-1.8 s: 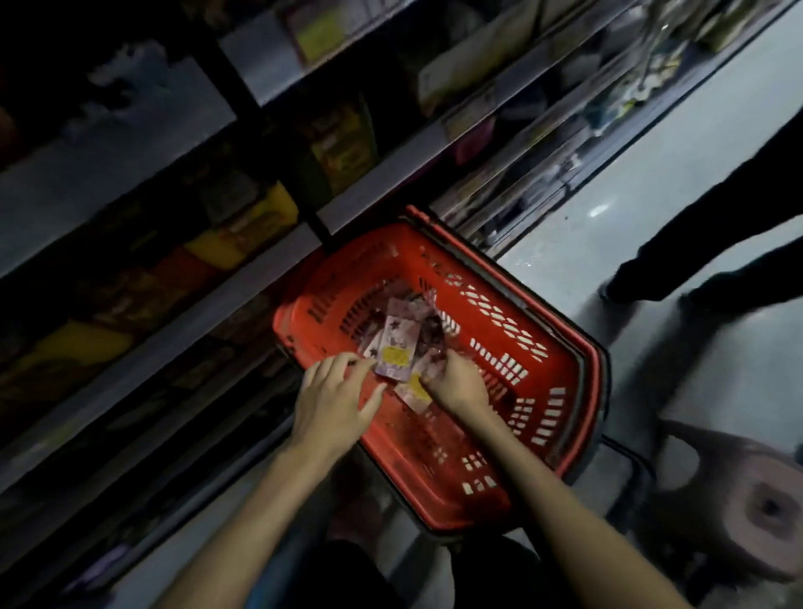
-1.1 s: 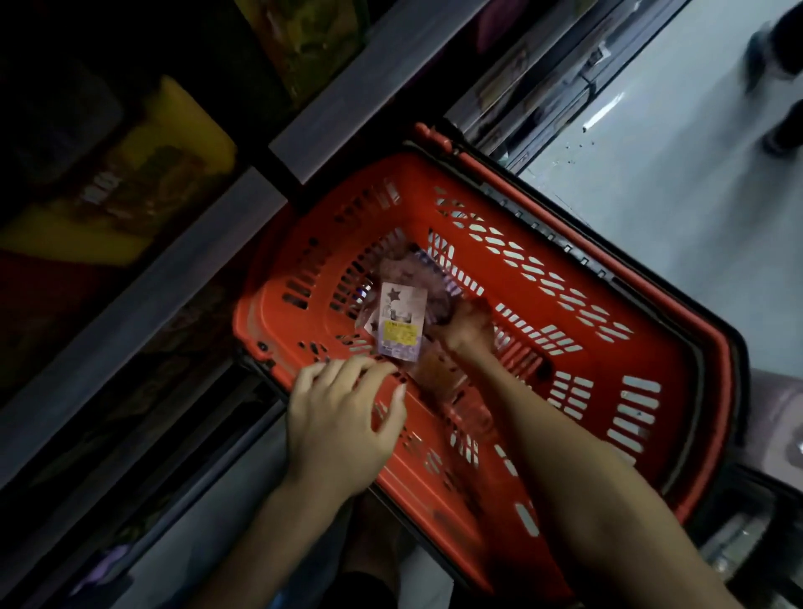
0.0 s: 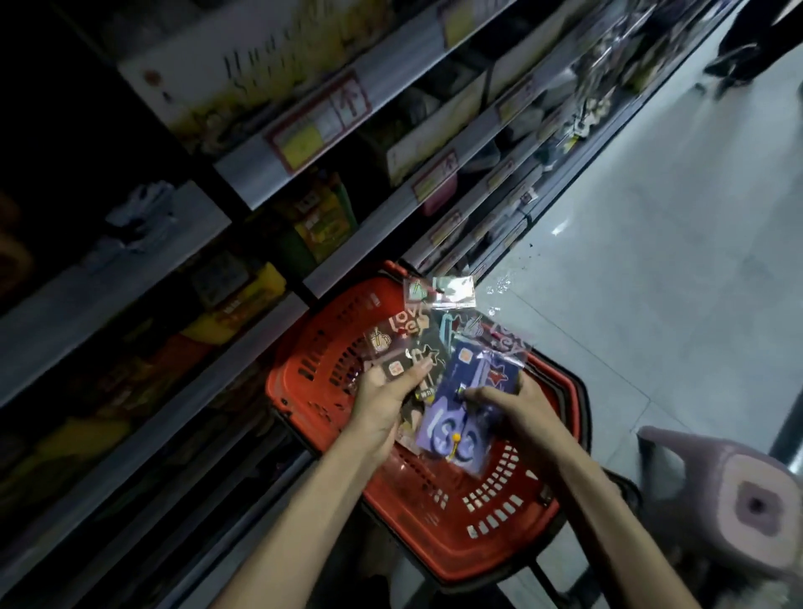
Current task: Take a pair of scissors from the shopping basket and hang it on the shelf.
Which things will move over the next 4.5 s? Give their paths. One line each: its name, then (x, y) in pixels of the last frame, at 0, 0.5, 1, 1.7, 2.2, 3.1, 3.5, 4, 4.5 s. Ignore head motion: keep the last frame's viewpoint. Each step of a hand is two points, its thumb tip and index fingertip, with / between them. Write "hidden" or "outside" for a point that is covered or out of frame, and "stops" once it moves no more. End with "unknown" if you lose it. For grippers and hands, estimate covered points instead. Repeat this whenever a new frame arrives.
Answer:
packaged mint-green scissors: (435, 342) (482, 379) outside hidden hidden hidden hidden hidden hidden
packaged pink scissors: (406, 383) (479, 428) outside hidden hidden hidden hidden hidden hidden
packaged purple scissors: (467, 404) (539, 468) outside hidden hidden hidden hidden hidden hidden
left hand: (430, 368)/(429, 356) (519, 405)/(497, 395) outside unknown
right hand: (461, 397)/(467, 376) (537, 457)/(536, 427) outside unknown

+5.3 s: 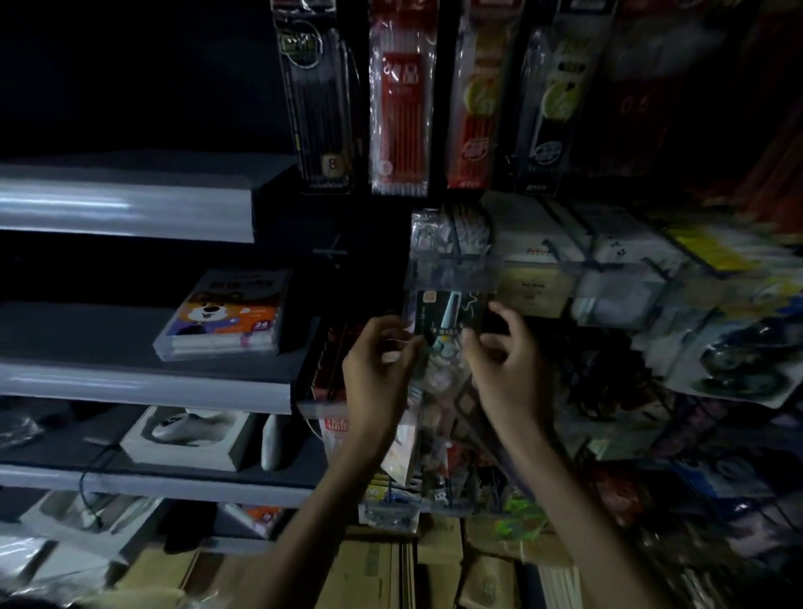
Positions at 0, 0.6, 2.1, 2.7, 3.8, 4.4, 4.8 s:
packaged mint-green scissors: (447, 321) (445, 289) (454, 302) (454, 302) hidden hidden hidden
packaged pink scissors: (459, 421) (464, 383) (442, 411) (478, 391) (446, 348) (450, 323) (449, 316)
packaged purple scissors: (499, 458) (490, 423) (527, 432) (549, 452) hidden (499, 439) (476, 431)
left hand: (418, 339)/(410, 329) (419, 310)/(416, 310) (394, 369)/(410, 373) (435, 330)/(427, 310) (414, 296)/(429, 268) (415, 337)/(416, 330) (420, 337)/(414, 313)
right hand: (465, 329)/(485, 306) (457, 317)/(485, 278) (534, 340)/(527, 372) (490, 337)/(486, 340) (466, 285)/(468, 284) (463, 313)/(481, 304) (458, 335)/(495, 291)

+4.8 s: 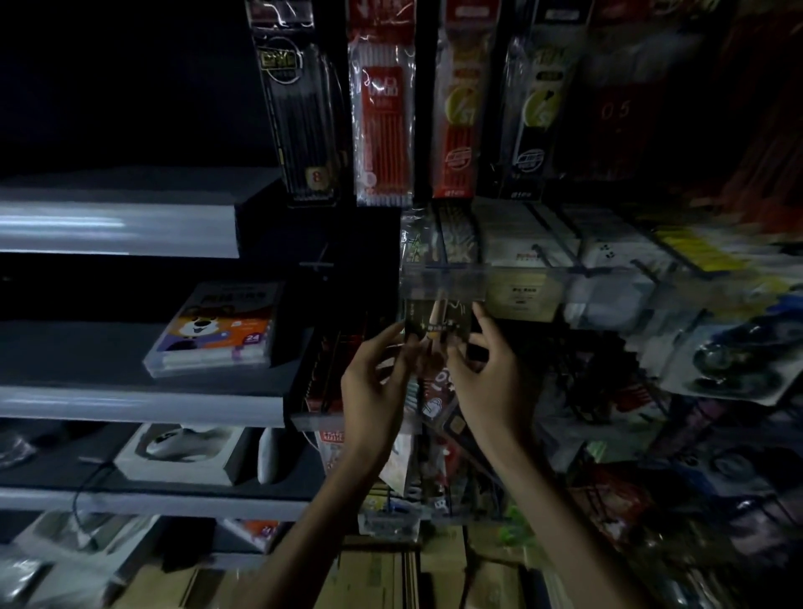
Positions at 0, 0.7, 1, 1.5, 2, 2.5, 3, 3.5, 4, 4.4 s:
packaged purple scissors: (470, 439) (475, 426) (467, 413) (455, 396) (469, 399) (448, 361) (437, 343) (438, 335) (441, 332) (436, 319)
left hand: (411, 346)/(405, 322) (404, 347)/(409, 342) (442, 379)/(441, 385) (414, 343)/(424, 344) (409, 303)/(418, 300) (388, 270)/(412, 262) (391, 299)/(408, 279) (403, 343)/(409, 328) (409, 354)/(402, 323) (409, 341)/(399, 302)
right hand: (450, 342)/(485, 297) (483, 329)/(488, 369) (486, 316)/(485, 359) (497, 316)/(473, 336) (487, 344)/(488, 338) (468, 305)/(474, 301) (454, 291)/(462, 289) (455, 289)/(465, 291) (453, 358)/(483, 312) (449, 342)/(479, 295)

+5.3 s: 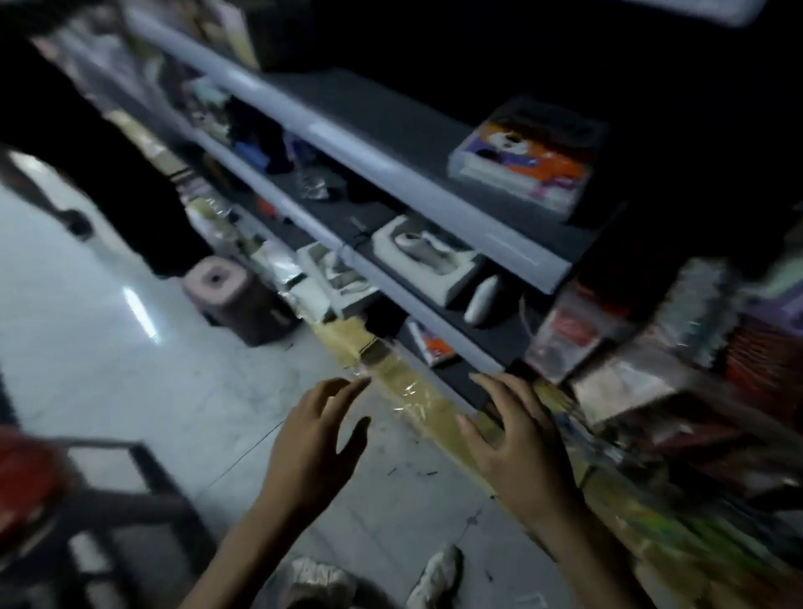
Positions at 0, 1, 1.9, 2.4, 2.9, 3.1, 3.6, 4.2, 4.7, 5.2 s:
left hand: (367, 426)/(368, 380) outside outside outside outside outside outside outside outside outside
right hand: (461, 415)/(474, 376) outside outside outside outside outside outside outside outside outside

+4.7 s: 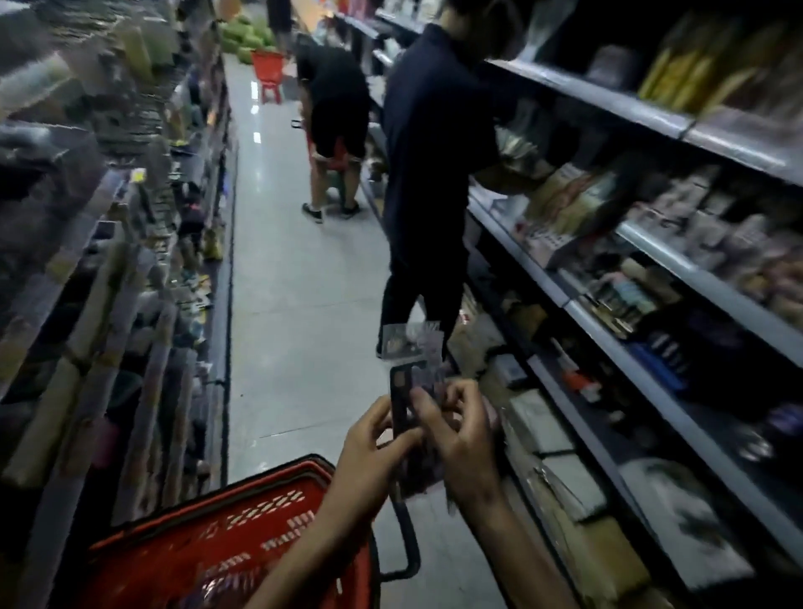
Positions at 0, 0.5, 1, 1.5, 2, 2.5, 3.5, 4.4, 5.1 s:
packaged purple scissors: (417, 408) outside hidden hidden hidden hidden hidden hidden hidden
packaged purple scissors: (439, 433) outside hidden hidden hidden hidden hidden hidden hidden
left hand: (418, 435)/(425, 399) outside unknown
right hand: (418, 391)/(434, 403) outside unknown

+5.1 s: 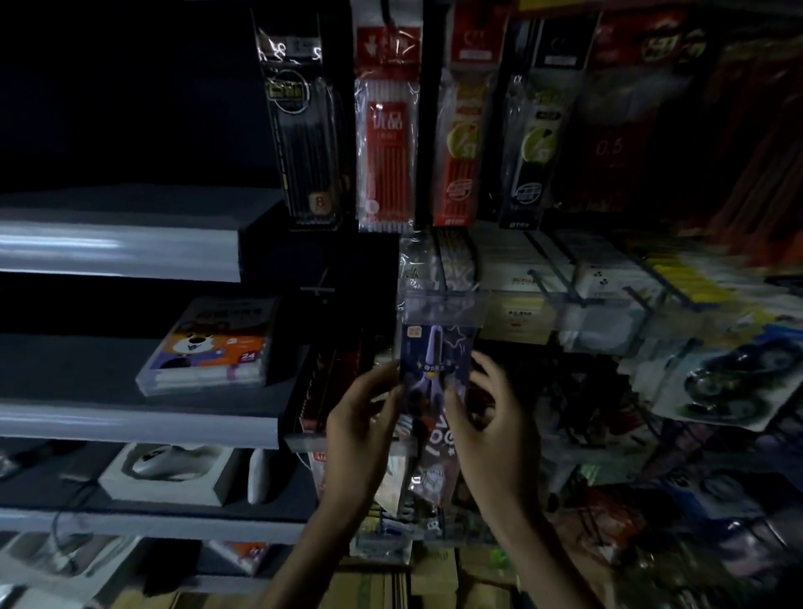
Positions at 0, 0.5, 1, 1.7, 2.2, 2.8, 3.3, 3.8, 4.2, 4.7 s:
packaged purple scissors: (435, 362) (428, 338) (429, 329) (435, 334) (438, 334) (438, 334) (438, 334) hidden hidden hidden
packaged purple scissors: (442, 452) (430, 423) (435, 417) (456, 406) (451, 410) (464, 423) (463, 424) (448, 400) (445, 371) (433, 361)
left hand: (400, 390)/(401, 364) (403, 367)/(394, 327) (406, 357)/(395, 326) (401, 369)/(400, 351) (436, 397)/(436, 427) (409, 334)/(411, 315) (396, 302)/(425, 304) (387, 313)/(410, 283) (395, 315)/(414, 284) (401, 356)/(402, 334)
right hand: (448, 391)/(475, 350) (439, 358)/(468, 320) (440, 352)/(463, 318) (482, 348)/(477, 376) (488, 343)/(465, 361) (478, 382)/(475, 378) (480, 367)/(479, 364) (467, 339)/(466, 343) (463, 312)/(461, 316) (455, 314)/(456, 319)

